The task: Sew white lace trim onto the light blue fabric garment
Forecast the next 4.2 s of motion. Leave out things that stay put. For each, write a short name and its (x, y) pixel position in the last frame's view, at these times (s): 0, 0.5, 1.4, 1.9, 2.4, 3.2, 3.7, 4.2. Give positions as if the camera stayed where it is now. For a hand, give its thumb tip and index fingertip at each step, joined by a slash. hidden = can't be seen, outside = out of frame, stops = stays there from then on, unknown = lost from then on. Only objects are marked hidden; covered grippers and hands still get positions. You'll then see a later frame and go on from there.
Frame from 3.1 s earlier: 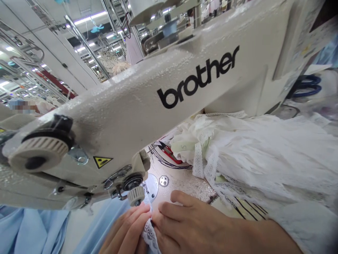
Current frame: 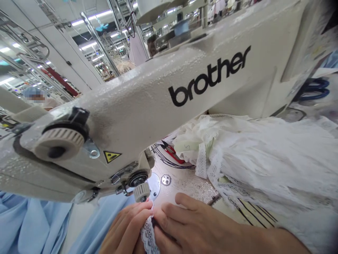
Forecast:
white lace trim strip: (148, 236) (146, 235) (144, 234) (146, 235) (146, 229) (139, 230) (140, 230) (144, 231)
light blue fabric garment: (101, 224) (99, 222) (95, 223) (94, 225) (92, 225) (91, 223) (98, 219) (99, 221)
right hand: (166, 233)/(159, 229) (160, 229)/(154, 222) (160, 225)/(156, 223) (159, 229)/(151, 217) (162, 219)/(158, 223) (159, 224)/(151, 217) (158, 223)/(157, 224) (157, 223)/(158, 224)

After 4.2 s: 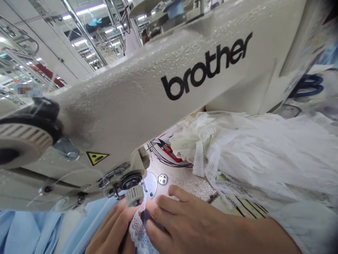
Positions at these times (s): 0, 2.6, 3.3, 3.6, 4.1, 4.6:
white lace trim strip: (139, 234) (137, 227) (141, 233) stops
light blue fabric garment: (91, 226) (84, 225) (80, 232) stops
right hand: (153, 226)/(155, 226) (161, 224)/(149, 224) (160, 235)/(154, 203) (162, 231)/(154, 208) (163, 230)/(154, 205) (159, 222)/(155, 209)

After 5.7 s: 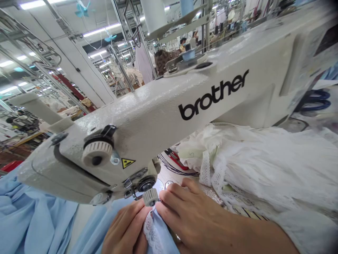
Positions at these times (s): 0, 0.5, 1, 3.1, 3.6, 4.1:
white lace trim strip: (151, 234) (152, 237) (150, 238) (155, 248) (154, 241) (150, 244)
light blue fabric garment: (98, 226) (97, 229) (97, 229) (99, 232) (107, 227) (95, 232)
left hand: (141, 222)/(149, 208) (144, 224)/(149, 207) (144, 223)/(150, 209) (147, 233)/(157, 217) unknown
right hand: (165, 231)/(165, 215) (169, 223)/(166, 223) (169, 235)/(167, 239) (177, 246)/(174, 248) (176, 244)/(175, 245) (171, 247)/(159, 237)

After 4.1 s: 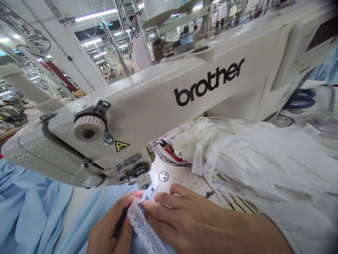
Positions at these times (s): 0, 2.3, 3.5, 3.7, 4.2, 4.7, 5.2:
white lace trim strip: (143, 227) (145, 223) (142, 225) (142, 225) (145, 224) (142, 223) (142, 220)
light blue fabric garment: (89, 217) (97, 214) (93, 213) stops
left hand: (132, 211)/(138, 197) (137, 217)/(145, 200) (136, 218)/(147, 208) (137, 216)/(148, 206) (140, 216)/(148, 202) (140, 215)/(146, 201) (140, 212)/(145, 197)
right hand: (163, 229)/(152, 221) (157, 217)/(149, 208) unknown

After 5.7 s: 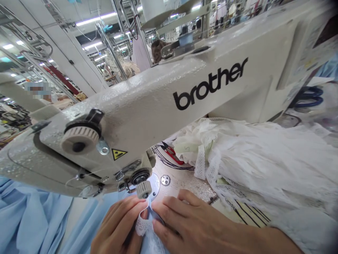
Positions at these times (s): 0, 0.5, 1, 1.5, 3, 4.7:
white lace trim strip: (143, 226) (143, 226) (144, 222) (145, 227) (148, 225) (149, 243)
light blue fabric garment: (92, 222) (91, 223) (94, 219) (92, 220) (94, 219) (101, 230)
left hand: (139, 217)/(146, 206) (140, 218)/(149, 206) (140, 215)/(147, 201) (138, 218)/(147, 210) (142, 218)/(153, 207) unknown
right hand: (163, 225)/(157, 221) (162, 233)/(156, 228) (165, 231)/(156, 225) (168, 233)/(156, 226) (161, 229)/(160, 229) outside

